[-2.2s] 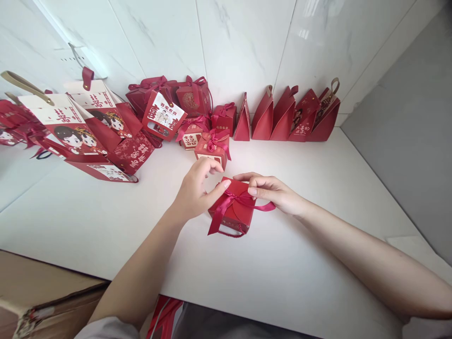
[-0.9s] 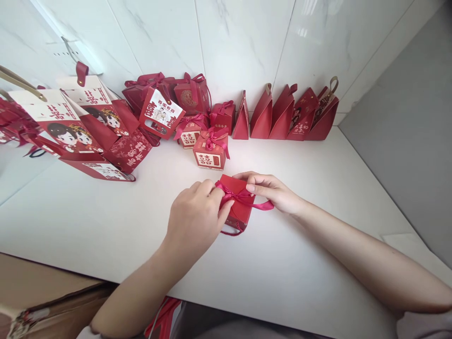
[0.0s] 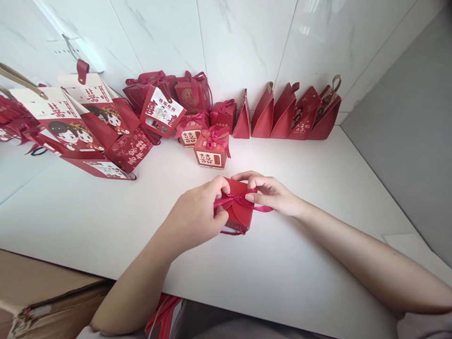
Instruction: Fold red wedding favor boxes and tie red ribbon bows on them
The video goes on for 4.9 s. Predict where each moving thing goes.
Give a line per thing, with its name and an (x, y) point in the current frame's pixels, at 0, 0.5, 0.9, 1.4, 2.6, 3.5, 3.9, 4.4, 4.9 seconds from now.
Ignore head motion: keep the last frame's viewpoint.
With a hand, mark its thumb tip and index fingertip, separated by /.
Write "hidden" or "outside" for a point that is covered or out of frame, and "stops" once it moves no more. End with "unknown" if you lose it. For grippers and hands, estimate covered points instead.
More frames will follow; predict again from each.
red favor box with ribbon bow and cord handle: (237, 204) (237, 205) (240, 206) (242, 207) (241, 210) (244, 213) (244, 214) (242, 214) (239, 212)
left hand: (218, 210)/(225, 200) (225, 197)/(219, 205) (232, 200)/(221, 210) (236, 204)/(221, 214) (234, 208)/(210, 218) (238, 212)/(227, 219) (234, 213)/(223, 218) (233, 216)/(224, 221) (216, 235)/(200, 232)
right hand: (247, 196)/(258, 200) (247, 191)/(259, 200) (249, 190)/(262, 198) (245, 194)/(254, 199) (249, 184)/(255, 203) (246, 201)/(256, 207) (246, 200)/(265, 208) (244, 204)/(264, 208) (248, 184)/(242, 199)

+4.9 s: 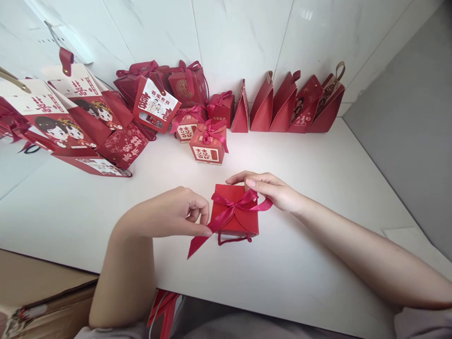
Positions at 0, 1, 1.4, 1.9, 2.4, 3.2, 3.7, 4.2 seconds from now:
left hand: (211, 234)/(195, 231) (236, 207)/(237, 205) (236, 206)/(234, 206) (219, 212)/(208, 216) (221, 196)/(202, 211) (240, 201)/(238, 200) (236, 203)/(238, 202) (230, 190)/(228, 191)
right hand: (245, 181)/(239, 196) (244, 191)/(258, 198) (246, 186)/(257, 197) (246, 193)/(252, 207) (248, 175)/(254, 193) (248, 194)/(256, 200) (246, 196)/(256, 203) (258, 171)/(252, 193)

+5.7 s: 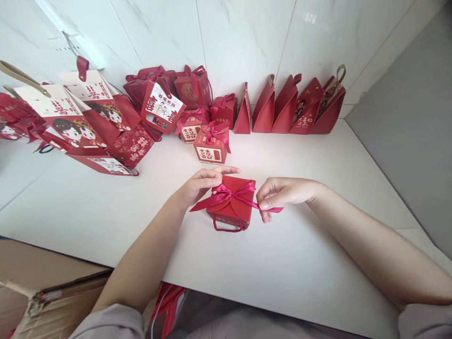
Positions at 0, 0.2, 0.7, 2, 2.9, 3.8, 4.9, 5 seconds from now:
red favor box with ribbon bow and cord handle: (232, 202) (233, 202) (230, 203) (230, 204) (230, 205) (229, 205) (233, 195) (233, 194)
left hand: (225, 183)/(212, 192) (224, 181)/(212, 190) (223, 184)/(214, 190) (222, 191)/(225, 191) (214, 186)/(220, 185) (226, 193)/(209, 198) (223, 173)/(230, 172) (224, 173)/(230, 171)
right hand: (262, 209)/(264, 218) (268, 216)/(270, 214) (262, 217)/(263, 216) (260, 209)/(267, 209) (259, 210)/(268, 209) (261, 214)/(276, 210) (258, 187)/(266, 195) (258, 189)/(266, 196)

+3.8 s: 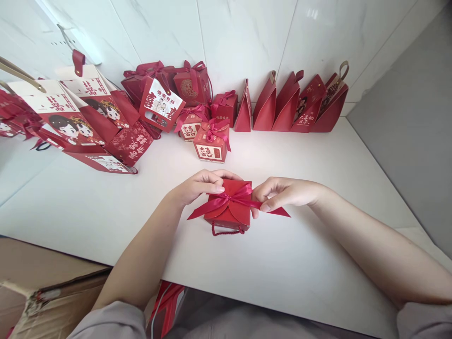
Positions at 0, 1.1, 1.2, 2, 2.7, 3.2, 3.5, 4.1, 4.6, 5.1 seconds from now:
red favor box with ribbon bow and cord handle: (229, 204) (233, 193) (234, 192) (231, 190) (227, 191) (227, 191) (227, 193) (233, 204) stops
left hand: (226, 192)/(208, 196) (223, 171)/(231, 171) (224, 171)/(230, 170) (227, 174)/(226, 180) (216, 163)/(221, 168) (218, 166)/(226, 164) (222, 167)/(230, 167) (234, 179)/(221, 192) (235, 182)/(227, 198) (237, 202)/(208, 195)
right hand: (261, 213)/(276, 209) (259, 186)/(267, 194) (259, 188)/(266, 195) (255, 191)/(261, 199) (253, 191)/(256, 200) (254, 194)/(259, 200) (255, 192)/(257, 201) (251, 187)/(255, 190) (251, 192)/(259, 196) (250, 190)/(262, 200)

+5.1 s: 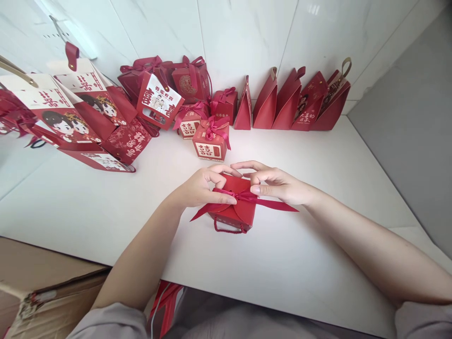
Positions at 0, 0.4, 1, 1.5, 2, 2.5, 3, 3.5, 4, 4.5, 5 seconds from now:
left hand: (238, 201)/(208, 194) (235, 202)/(208, 195) (228, 174)/(215, 188) (222, 179)/(232, 193) (222, 182)/(229, 186) (226, 197)/(227, 193) (229, 191)/(223, 192) (224, 193)/(222, 193) (222, 197)/(224, 193) (217, 196)/(220, 195) (222, 189)/(224, 198)
right hand: (251, 189)/(263, 199) (250, 190)/(261, 198) (254, 182)/(265, 196) (255, 180)/(263, 191) (255, 181)/(263, 191) stops

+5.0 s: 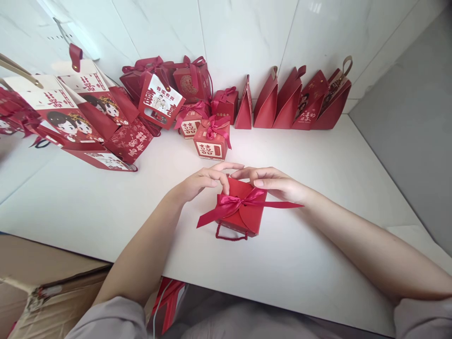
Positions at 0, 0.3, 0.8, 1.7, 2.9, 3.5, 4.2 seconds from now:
red favor box with ribbon bow and cord handle: (239, 206) (240, 207) (238, 207) (244, 197) (229, 152) (246, 160) (245, 161)
left hand: (222, 187)/(225, 196) (222, 206)/(224, 206) (229, 180)/(226, 195) (224, 220)/(242, 177) (203, 151)/(229, 154) (215, 155)/(232, 157) (228, 167)/(236, 155)
right hand: (253, 182)/(262, 191) (254, 183)/(261, 191) (254, 185)/(262, 198) (259, 160)/(247, 167) (257, 170)/(246, 150) (264, 159)/(262, 142) (264, 163)/(264, 142)

